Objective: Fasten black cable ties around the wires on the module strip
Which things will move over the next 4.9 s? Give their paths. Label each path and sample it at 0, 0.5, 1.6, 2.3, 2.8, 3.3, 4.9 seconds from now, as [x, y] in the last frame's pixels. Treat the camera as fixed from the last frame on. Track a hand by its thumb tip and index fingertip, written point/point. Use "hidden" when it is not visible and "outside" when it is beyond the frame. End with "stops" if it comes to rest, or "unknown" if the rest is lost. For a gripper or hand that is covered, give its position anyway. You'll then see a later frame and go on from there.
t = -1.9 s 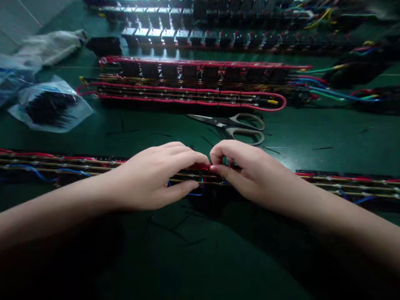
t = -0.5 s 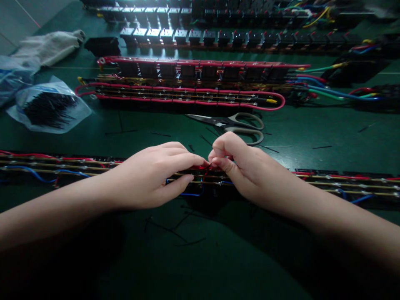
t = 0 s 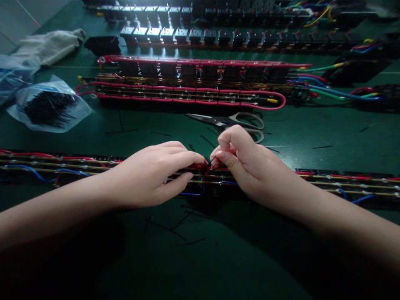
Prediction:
black cable tie: [212, 161] [215, 155] [205, 164] [200, 170] [201, 172] [201, 164] [200, 158]
left hand: [191, 171]/[205, 166] [190, 171]/[206, 165] [189, 163]/[197, 168] [192, 178]/[192, 174] [193, 173]/[193, 176] [193, 177]/[191, 174] [113, 127]/[125, 116]
right hand: [217, 153]/[222, 153] [222, 145]/[229, 147] [215, 165]/[212, 172] [204, 187]/[207, 186] [203, 189]/[206, 194] [211, 156]/[209, 165] [195, 242]/[187, 240]

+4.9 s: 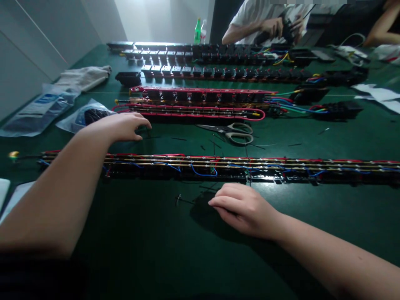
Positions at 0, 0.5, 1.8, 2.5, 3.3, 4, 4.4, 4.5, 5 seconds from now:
black cable tie: hidden hidden [213, 189] [213, 189] [213, 189] [220, 193] [225, 196] [226, 197] [229, 147]
left hand: [142, 136]/[148, 127] [142, 142]/[138, 141] [178, 194]/[186, 197] [178, 168]/[177, 169] [182, 191]/[180, 197] [219, 195]/[222, 199] [211, 168]/[209, 162] [211, 175]/[210, 163] [206, 176]/[210, 168]
right hand: [216, 206]/[210, 207] [218, 204]/[211, 206] [236, 187]/[225, 185] [234, 191]/[223, 190] [232, 193]/[222, 194] [225, 199]/[222, 201] [227, 198]/[226, 200] [230, 195]/[228, 197] [228, 140]/[234, 136]

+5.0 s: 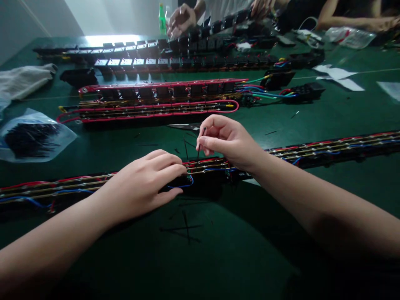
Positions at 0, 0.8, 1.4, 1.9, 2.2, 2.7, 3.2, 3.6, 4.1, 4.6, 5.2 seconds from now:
black cable tie: [199, 150] [192, 161] [191, 162] [196, 154] [192, 159] hidden hidden hidden hidden [187, 167] [185, 170]
left hand: [179, 186]/[184, 175] [171, 172]/[184, 174] [177, 178]/[186, 174] [179, 179]/[181, 178] [180, 178]/[180, 177] [172, 179]/[180, 175] [181, 182]/[182, 178] [180, 183]/[184, 180] [183, 180]/[186, 178] [183, 173]/[183, 174] [184, 172]/[183, 173]
right hand: [197, 141]/[203, 136] [191, 154]/[194, 150] [191, 152]/[193, 150] [197, 142]/[198, 145] [192, 154]/[193, 158] [188, 157]/[189, 163] [180, 162]/[185, 162] [182, 161]/[186, 160] [188, 158]/[189, 163] [185, 164]/[186, 165] [186, 168]/[190, 167]

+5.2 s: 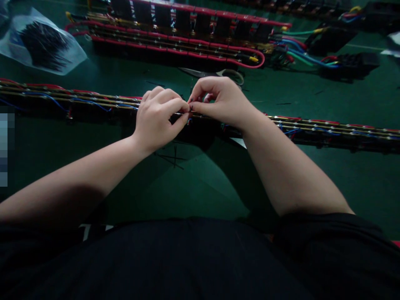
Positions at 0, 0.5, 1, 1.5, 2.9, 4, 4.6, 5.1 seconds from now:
right hand: [190, 107]/[194, 107] [190, 108]/[196, 108] [192, 110]/[194, 110] [194, 108]/[195, 110] [193, 111]/[198, 116] [190, 104]/[194, 107] [190, 101]/[195, 106] [202, 112]/[194, 111]

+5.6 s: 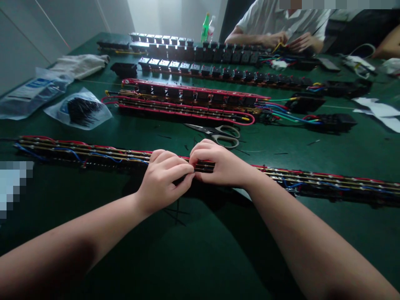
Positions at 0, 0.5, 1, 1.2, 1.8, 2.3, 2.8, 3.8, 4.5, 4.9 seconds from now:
left hand: [193, 171]/[192, 175] [192, 174]/[194, 176] [192, 180]/[194, 181] [193, 183]/[194, 183] [194, 188]/[195, 188] [194, 190]/[194, 189] [196, 192]/[193, 191] [193, 188]/[196, 187] [194, 181]/[194, 179] [191, 184]/[191, 185]

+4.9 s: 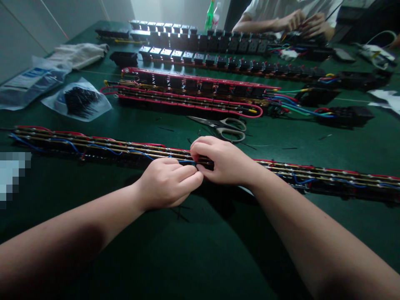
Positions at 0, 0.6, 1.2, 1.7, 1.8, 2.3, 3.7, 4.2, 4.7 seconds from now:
left hand: [195, 179]/[195, 180] [194, 182]/[198, 178] [195, 182]/[198, 180] [196, 180]/[198, 178] [195, 180]/[198, 178] [194, 180]/[196, 179] [194, 179]/[191, 181] [195, 180]/[192, 181] [179, 142]/[176, 142]

